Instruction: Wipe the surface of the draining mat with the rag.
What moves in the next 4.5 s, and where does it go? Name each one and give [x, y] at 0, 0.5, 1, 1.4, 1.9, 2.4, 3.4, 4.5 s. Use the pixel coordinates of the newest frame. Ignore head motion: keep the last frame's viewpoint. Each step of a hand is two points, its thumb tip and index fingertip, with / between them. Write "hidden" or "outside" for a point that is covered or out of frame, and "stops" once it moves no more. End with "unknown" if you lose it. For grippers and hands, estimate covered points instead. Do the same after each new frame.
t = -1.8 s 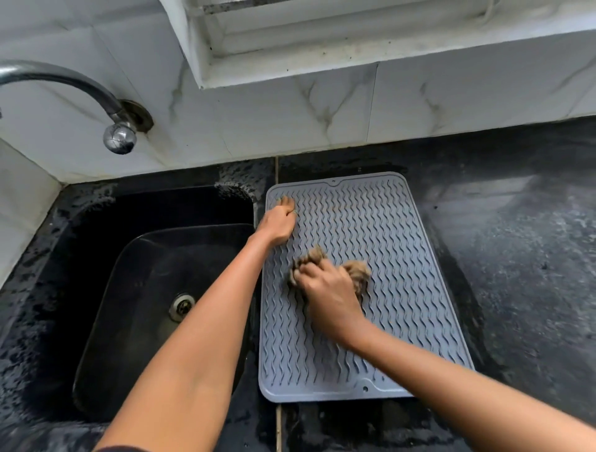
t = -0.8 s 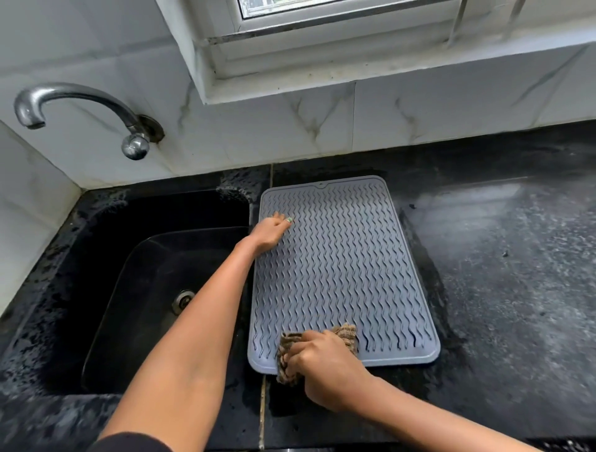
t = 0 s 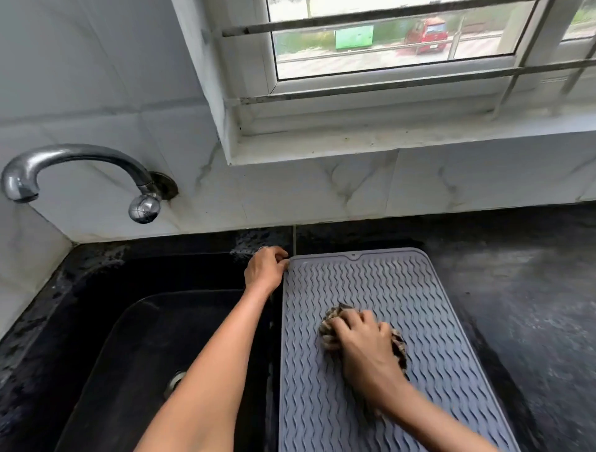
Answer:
brown checkered rag: [361, 339] [316, 268] [306, 272] [319, 325] [319, 314] [321, 340] outside outside
left hand: [287, 258]/[287, 255] [277, 251]/[285, 255] [282, 248]/[288, 248] [285, 251]/[289, 254] [296, 265]/[302, 264] [308, 281]/[302, 272] [330, 336]/[313, 302] [345, 374]/[320, 336]
right hand: [353, 347]/[334, 320] [307, 272]/[296, 252] [302, 272]/[287, 262] [301, 342]/[283, 334] [299, 318]/[290, 313] [306, 348]/[288, 328] outside outside

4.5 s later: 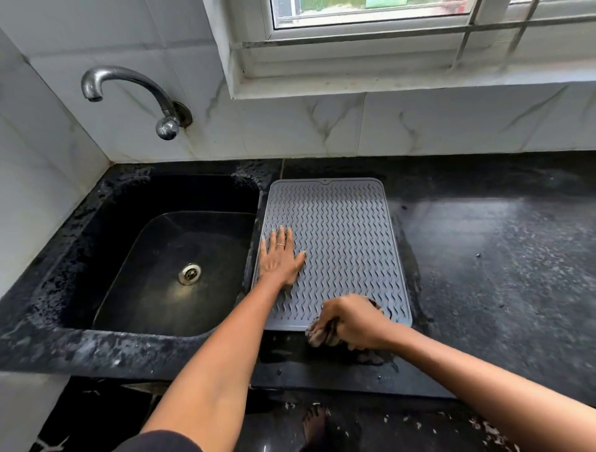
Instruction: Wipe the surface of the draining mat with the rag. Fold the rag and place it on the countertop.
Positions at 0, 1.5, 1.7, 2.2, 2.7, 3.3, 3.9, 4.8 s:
brown checkered rag: [343, 326] [360, 150] [324, 121] [317, 80] [299, 56] outside outside [352, 31]
left hand: [302, 250]/[288, 227] [359, 112]/[374, 143] [328, 84]/[327, 88] [301, 2]/[300, 17] outside outside/[352, 54] outside outside
right hand: [337, 328]/[315, 326] [364, 125]/[342, 105] [345, 70]/[346, 63] [307, 8]/[298, 0] outside/[318, 16] outside outside outside

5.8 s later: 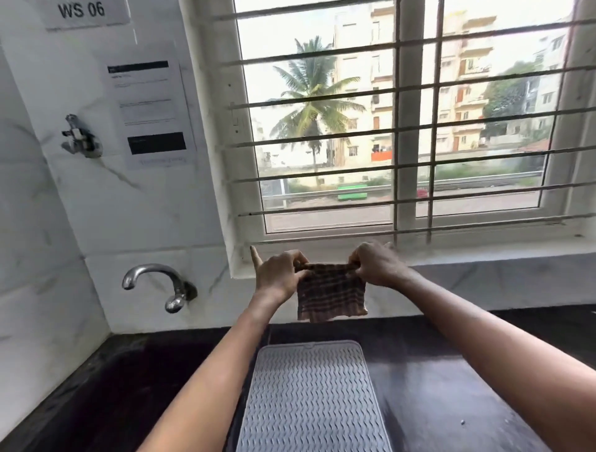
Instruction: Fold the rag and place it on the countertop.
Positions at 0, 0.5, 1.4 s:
brown checkered rag: [331, 293] outside outside
left hand: [315, 267]/[307, 263] outside outside
right hand: [351, 272]/[349, 272] outside outside

